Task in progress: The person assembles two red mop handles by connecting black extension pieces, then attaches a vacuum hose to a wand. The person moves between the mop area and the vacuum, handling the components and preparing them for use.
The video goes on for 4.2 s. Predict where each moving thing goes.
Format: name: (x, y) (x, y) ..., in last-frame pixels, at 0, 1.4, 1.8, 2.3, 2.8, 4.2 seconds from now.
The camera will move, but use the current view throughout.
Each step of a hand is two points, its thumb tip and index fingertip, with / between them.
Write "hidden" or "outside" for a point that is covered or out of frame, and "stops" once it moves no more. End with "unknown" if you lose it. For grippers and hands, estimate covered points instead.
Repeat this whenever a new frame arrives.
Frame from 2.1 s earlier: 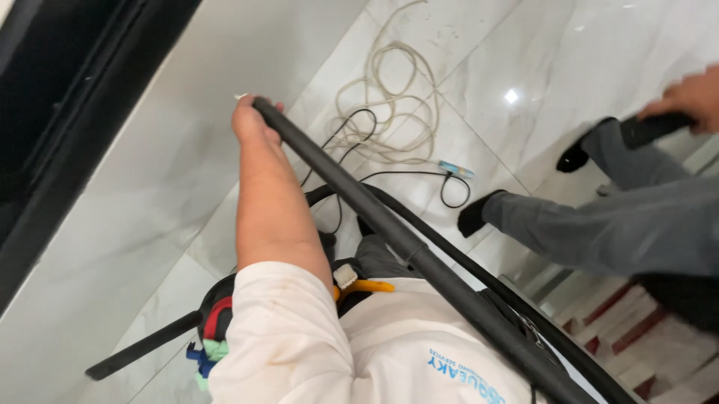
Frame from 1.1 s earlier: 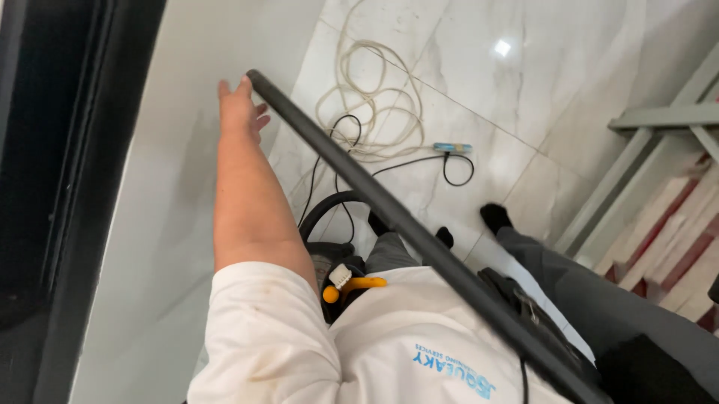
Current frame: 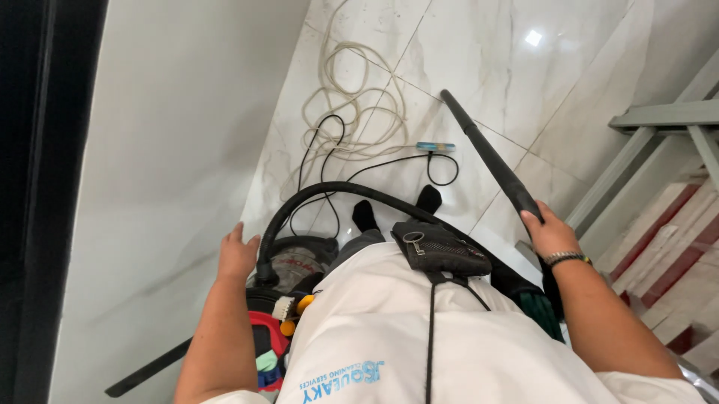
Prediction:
black vacuum wand with hose: (494, 165) (476, 124) (494, 137) (476, 132) (475, 186) (426, 223)
left hand: (257, 238)/(236, 224) (296, 265)/(274, 257) (312, 239)/(291, 225) (302, 260)/(281, 248) (276, 268)/(259, 255) (230, 257)/(219, 241)
right hand: (521, 213)/(537, 200) (520, 157)/(524, 141) (565, 177)/(565, 161) (518, 165)/(525, 152) (529, 228)/(534, 213) (459, 275)/(473, 257)

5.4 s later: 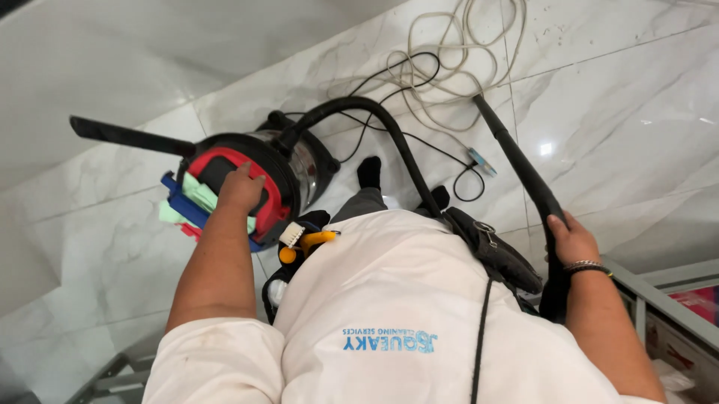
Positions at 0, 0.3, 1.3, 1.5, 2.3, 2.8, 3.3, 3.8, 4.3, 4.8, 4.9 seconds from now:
black vacuum wand with hose: (522, 168) (562, 195) (541, 249) (546, 262) (538, 241) (565, 244) (548, 204) (527, 162) (517, 159) (476, 146) (474, 146)
left hand: (264, 177)/(247, 161) (316, 207)/(299, 190) (358, 163)/(346, 142) (350, 168)/(338, 148) (344, 171)/(331, 153) (334, 168)/(321, 150) (361, 143)/(350, 119) (303, 183)/(286, 165) (320, 183)/(304, 164) (329, 213)/(309, 198) (331, 215)/(311, 202)
right hand: (551, 219)/(556, 213) (618, 267)/(618, 260) (576, 315)/(579, 307) (586, 325)/(583, 318) (572, 306)/(573, 291) (586, 314)/(592, 305) (556, 274)/(572, 262) (543, 219)/(556, 205) (552, 215)/(559, 200) (526, 193)/(528, 177) (525, 193)/(525, 175)

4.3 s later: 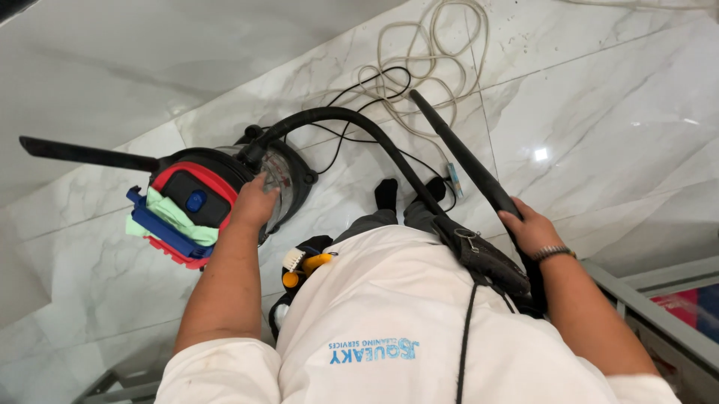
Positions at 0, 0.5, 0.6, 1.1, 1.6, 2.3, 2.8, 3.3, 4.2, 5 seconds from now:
black vacuum wand with hose: (466, 159) (428, 149) (426, 149) (451, 133) (333, 85) (386, 61) (395, 68) (415, 73) (456, 94) (473, 224)
left hand: (276, 190)/(262, 172) (287, 219)/(269, 206) (289, 221)/(271, 209) (297, 220)/(279, 208) (217, 152)/(199, 140) (197, 148)/(183, 139) (191, 137)/(179, 127) (195, 125)/(183, 114) (210, 128)/(201, 116) (232, 87)/(223, 69)
right hand: (501, 214)/(510, 198) (477, 193)/(481, 177) (476, 193)/(479, 175) (514, 177)/(516, 154) (379, 114)/(387, 98) (428, 105)/(447, 94) (435, 120)/(453, 106) (458, 127)/(472, 117) (488, 172)/(511, 144) (475, 293)/(491, 280)

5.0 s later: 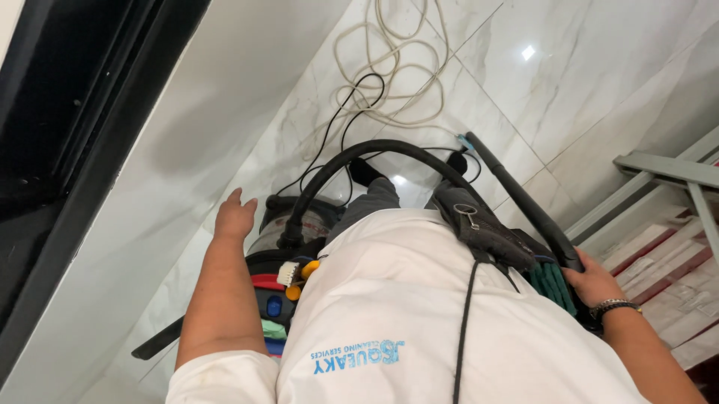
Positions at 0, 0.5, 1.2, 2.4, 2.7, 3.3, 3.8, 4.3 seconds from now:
black vacuum wand with hose: (525, 203) (511, 184) (521, 124) (464, 88) (448, 59) (448, 71) (470, 82) (506, 91)
left hand: (254, 200)/(237, 187) (243, 221)/(227, 211) (260, 255)/(246, 253) (231, 237)/(212, 227) (230, 243)/(211, 233) (228, 252)/(210, 244) (228, 234)/(210, 225) (236, 230)/(218, 221)
right hand: (561, 269)/(569, 247) (572, 261)/(579, 243) (591, 187)/(594, 159) (496, 151)/(512, 117) (475, 124)/(492, 89) (494, 130)/(503, 93) (514, 143)/(525, 106) (541, 157)/(552, 128)

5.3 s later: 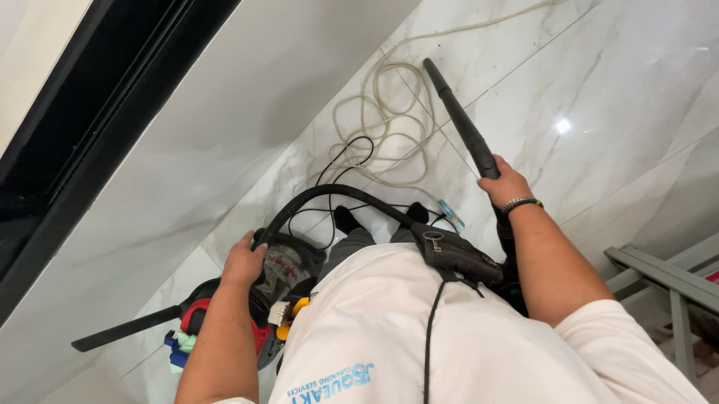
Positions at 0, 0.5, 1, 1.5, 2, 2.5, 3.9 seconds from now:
black vacuum wand with hose: (464, 125) (485, 100) (511, 139) (486, 133) (485, 151) (479, 162) (546, 85)
left hand: (265, 244)/(250, 229) (275, 250)/(258, 236) (279, 254)/(262, 242) (270, 235)/(257, 219) (255, 159)/(246, 140) (256, 134)/(254, 109) (269, 82)/(269, 52)
right hand: (481, 182)/(498, 153) (500, 155)/(516, 126) (540, 199)/(550, 173) (503, 197)/(522, 169) (484, 222)/(510, 200) (465, 227)/(494, 207) (527, 153)/(563, 127)

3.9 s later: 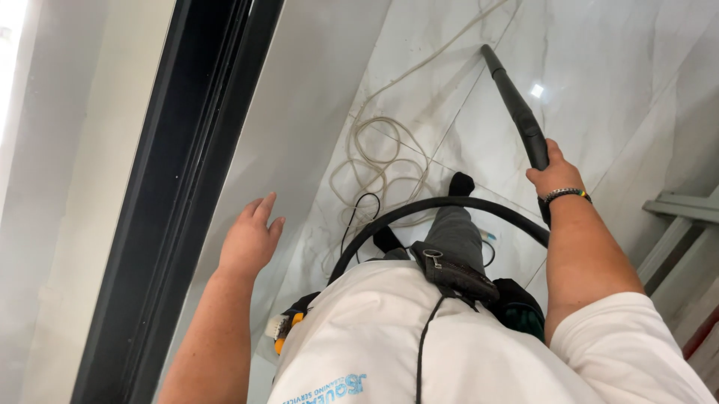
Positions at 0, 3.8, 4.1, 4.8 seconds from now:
black vacuum wand with hose: (519, 111) (434, 78) (438, 98) (447, 116)
right hand: (531, 175)/(552, 139) (531, 86)/(502, 59) (540, 111)/(512, 82) (564, 132)/(534, 97)

